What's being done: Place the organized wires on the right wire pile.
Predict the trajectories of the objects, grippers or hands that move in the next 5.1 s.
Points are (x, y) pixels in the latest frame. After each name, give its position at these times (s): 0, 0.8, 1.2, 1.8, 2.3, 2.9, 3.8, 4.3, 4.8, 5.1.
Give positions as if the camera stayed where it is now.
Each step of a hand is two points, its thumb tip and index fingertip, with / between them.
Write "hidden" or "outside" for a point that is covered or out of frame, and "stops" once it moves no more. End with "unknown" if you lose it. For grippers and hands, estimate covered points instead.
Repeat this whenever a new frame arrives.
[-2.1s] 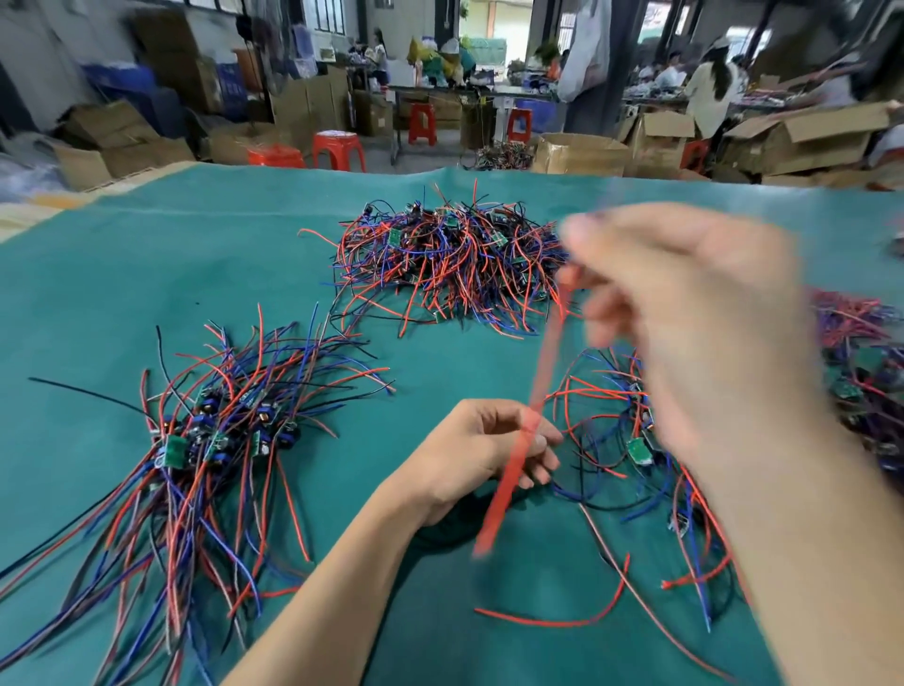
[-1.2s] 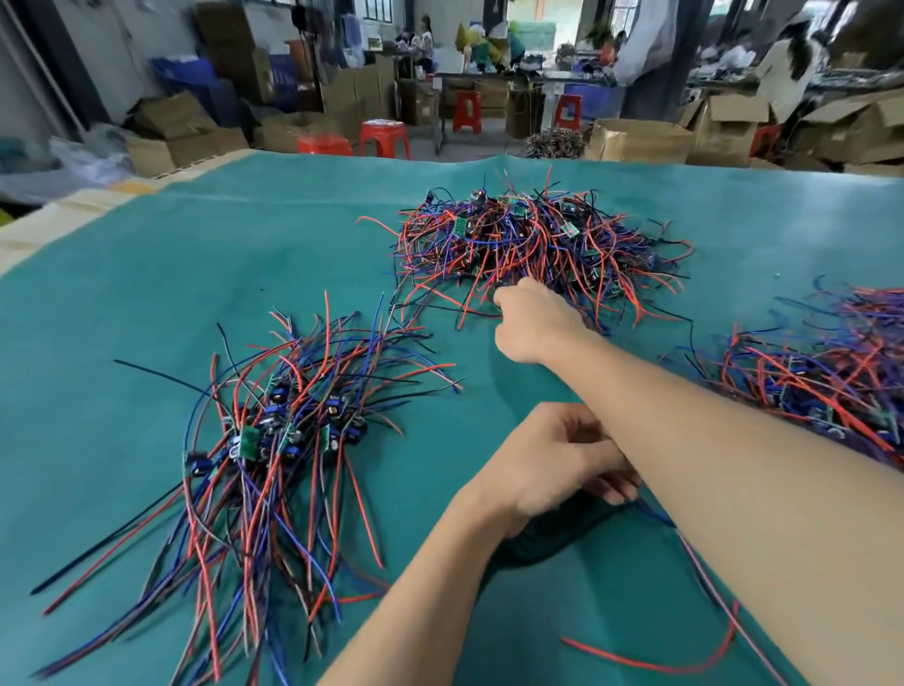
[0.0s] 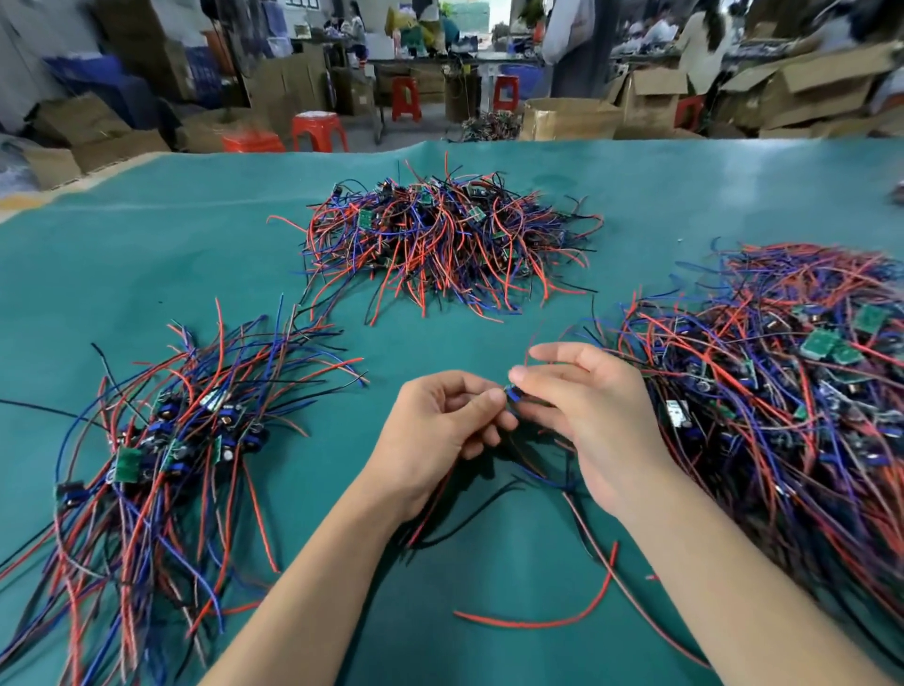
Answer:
small circuit board with red, black and blue wires: (511, 395) (540, 405) (514, 365) (592, 330) hidden hidden hidden hidden hidden hidden
small circuit board with red, black and blue wires: hidden hidden hidden hidden hidden hidden (447, 283) (442, 279) (455, 326) (466, 332)
left hand: (502, 396)/(506, 404) (520, 406)/(520, 439) (497, 391)/(507, 409) (517, 419)/(536, 437) unknown
right hand: (514, 378)/(530, 357) (637, 322)/(657, 309) (504, 368)/(508, 365) (574, 328)/(580, 331) unknown

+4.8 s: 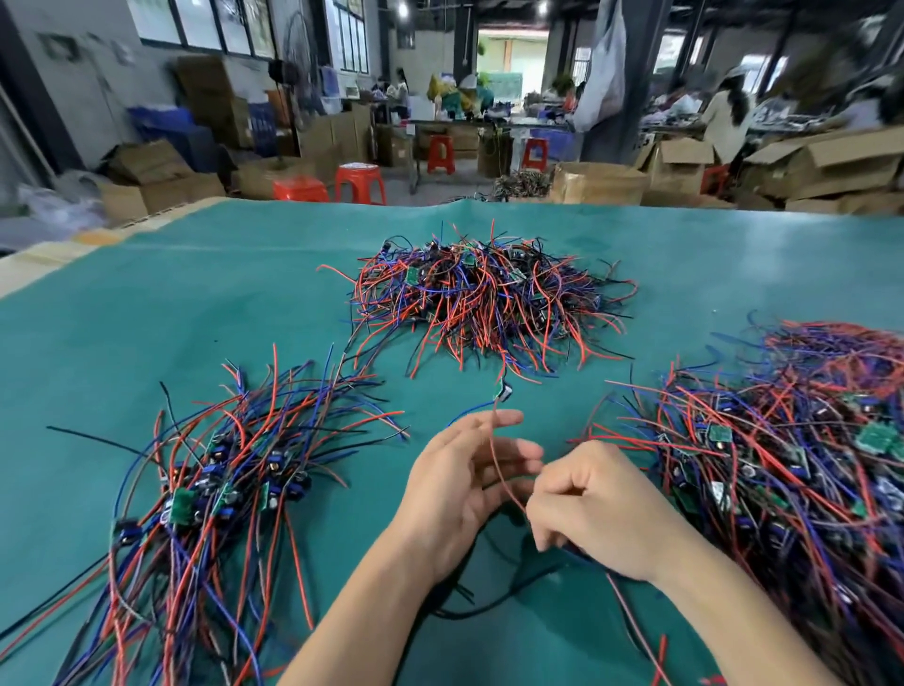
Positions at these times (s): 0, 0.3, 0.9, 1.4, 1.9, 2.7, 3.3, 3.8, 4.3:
small circuit board with red, black and blue wires: (504, 393) (513, 398) (595, 420) (572, 428) (550, 441) (525, 421) (632, 387) hidden hidden
left hand: (490, 426)/(524, 422) (501, 429)/(523, 423) (535, 451)/(560, 422) (560, 460)/(564, 448) (561, 464)/(564, 482) (532, 444)/(538, 456) (573, 489)/(584, 508) unknown
right hand: (540, 519)/(537, 547) (502, 509)/(518, 542) (589, 408)/(578, 405) (577, 416)/(571, 419) (561, 417)/(556, 435) (643, 382)/(632, 404) (616, 382)/(619, 411) unknown

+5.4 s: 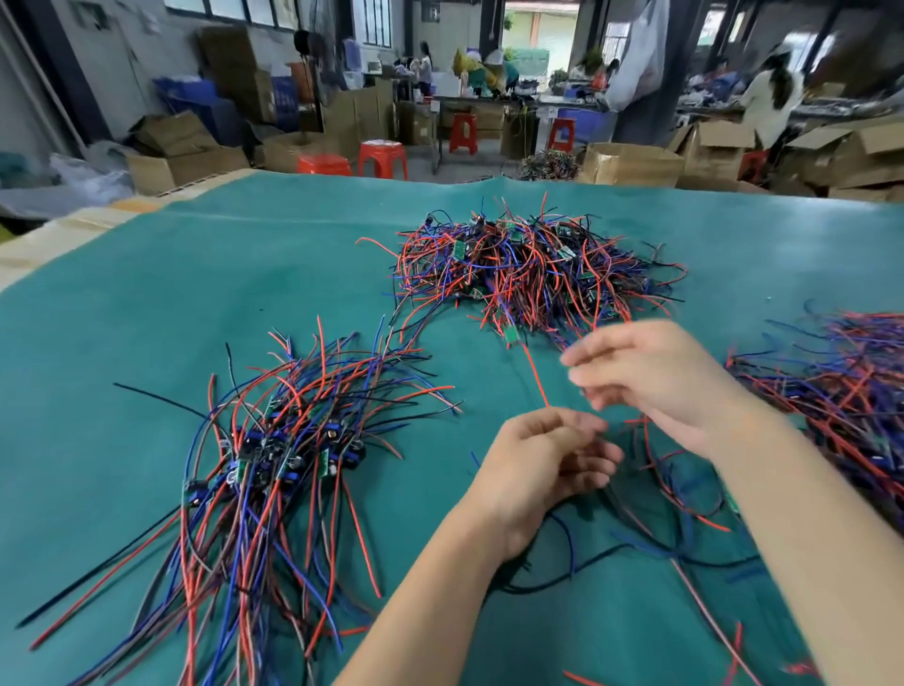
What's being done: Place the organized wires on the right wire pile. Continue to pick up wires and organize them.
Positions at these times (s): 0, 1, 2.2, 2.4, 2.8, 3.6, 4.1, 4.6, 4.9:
small circuit board with red, black and blue wires: (513, 337) (615, 432) (683, 421) (637, 382) (644, 398) (671, 388) (797, 271) hidden hidden
left hand: (588, 436)/(606, 430) (620, 438)/(620, 446) (634, 433)/(660, 484) (599, 414)/(641, 430) (616, 426)/(638, 447) (637, 447)/(656, 471) (663, 498)/(688, 506) (656, 513)/(679, 512) (657, 505)/(678, 503)
right hand: (572, 385)/(566, 370) (618, 423)/(590, 423) outside (723, 369)/(699, 390) (645, 397)/(631, 403) (668, 381)/(662, 389) (787, 235)/(796, 276) (505, 315)/(509, 314) (573, 334)/(562, 322)

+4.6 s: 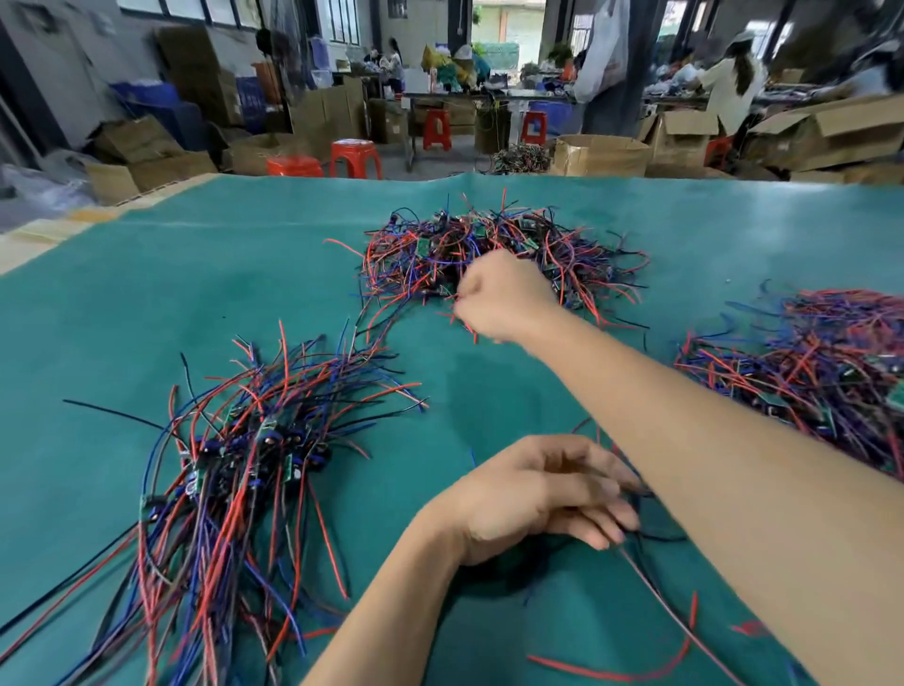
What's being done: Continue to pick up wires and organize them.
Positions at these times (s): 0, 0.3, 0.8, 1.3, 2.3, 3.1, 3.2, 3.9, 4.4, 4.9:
small circuit board with red, black and blue wires: hidden hidden (581, 328) (560, 413) (592, 398) (602, 427) (603, 429) (592, 410) outside hidden
left hand: (612, 494)/(632, 492) (613, 487)/(633, 483) (586, 431)/(596, 429) (567, 428)/(578, 443) (578, 435)/(586, 423) (597, 440)/(608, 462) (598, 439)/(608, 466) (583, 430)/(597, 449) (572, 438)/(596, 446) (523, 391)/(541, 400)
right hand: (467, 309)/(472, 308) (538, 325)/(528, 314) (584, 302)/(581, 295) (554, 553)/(527, 534) (582, 413)/(580, 403) (598, 398)/(602, 414) (595, 396)/(609, 418) (576, 399)/(576, 353) (899, 320)/(896, 284) (789, 327)/(810, 301)

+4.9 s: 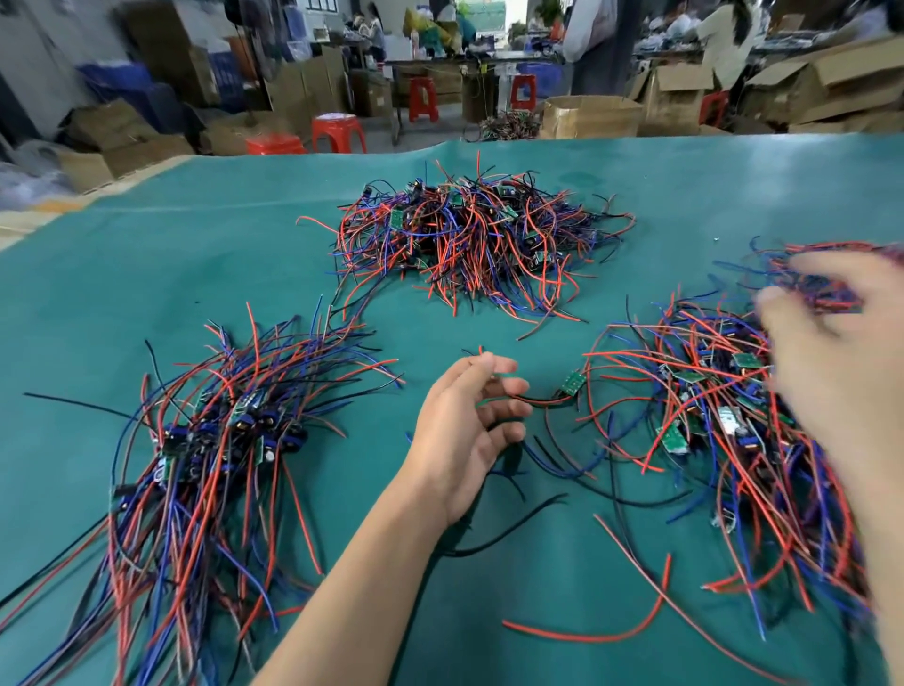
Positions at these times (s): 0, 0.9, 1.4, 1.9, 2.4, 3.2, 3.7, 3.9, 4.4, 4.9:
small circuit board with red, black and blue wires: (572, 383) (616, 339) (578, 396) (575, 399) (586, 360) (784, 354) hidden hidden hidden hidden
small circuit board with red, black and blue wires: hidden hidden hidden hidden hidden hidden hidden (548, 313) (507, 353) (537, 333)
left hand: (497, 361)/(515, 369) (544, 382)/(558, 379) (575, 411)/(579, 430) (570, 412)/(579, 429) (556, 402)/(571, 420) (555, 415)/(571, 421) (551, 415)/(569, 418) (552, 412)/(569, 415) (502, 365)/(523, 373) (509, 385)/(524, 375)
right hand: (764, 280)/(787, 251) (632, 319)/(624, 322) (569, 353)/(571, 366) (785, 281)/(780, 289) (565, 356)/(559, 367) (753, 351)/(798, 343) (526, 321)/(530, 315) (563, 324)/(547, 320) (521, 429)/(517, 415) (534, 398)/(544, 412)

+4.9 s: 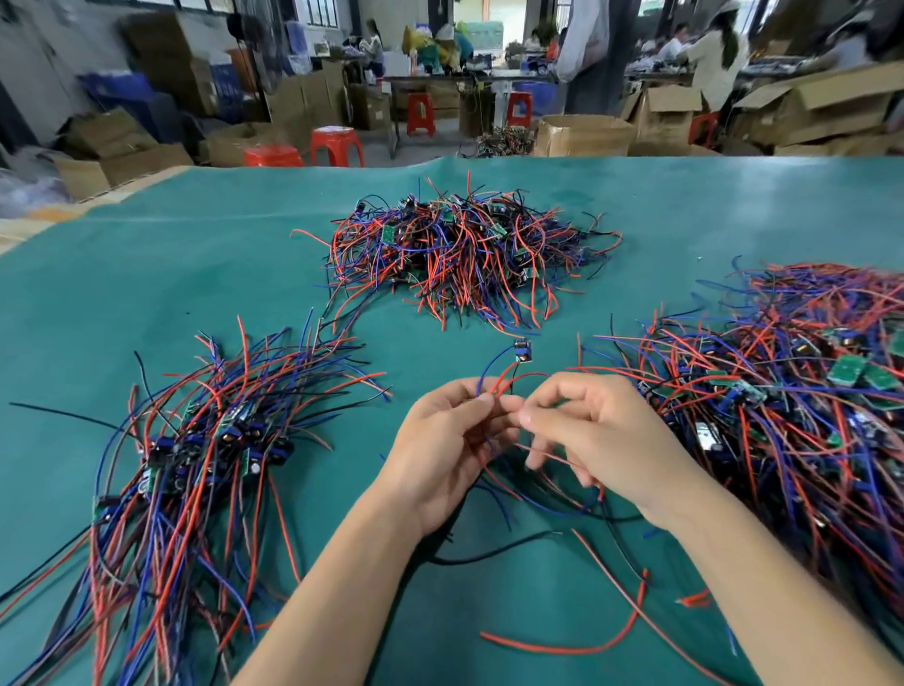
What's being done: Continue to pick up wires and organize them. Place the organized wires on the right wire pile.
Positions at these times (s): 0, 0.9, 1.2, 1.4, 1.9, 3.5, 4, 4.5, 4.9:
small circuit board with red, black and blue wires: (521, 349) (545, 376) (532, 390) (537, 402) (545, 413) hidden hidden hidden hidden
small circuit board with red, black and blue wires: hidden hidden hidden hidden hidden hidden (523, 275) (521, 316) (491, 372)
left hand: (494, 400)/(509, 391) (514, 390)/(533, 395) (526, 414)/(537, 407) (525, 423)/(538, 424) (527, 414)/(526, 427) (544, 434)/(546, 443) (529, 423)/(541, 430) (505, 398)/(519, 392) (491, 384)/(519, 395)
right hand: (517, 414)/(527, 428) (548, 380)/(547, 369) (533, 394)/(512, 381) (537, 415)/(523, 403) (544, 390)/(557, 395) unknown

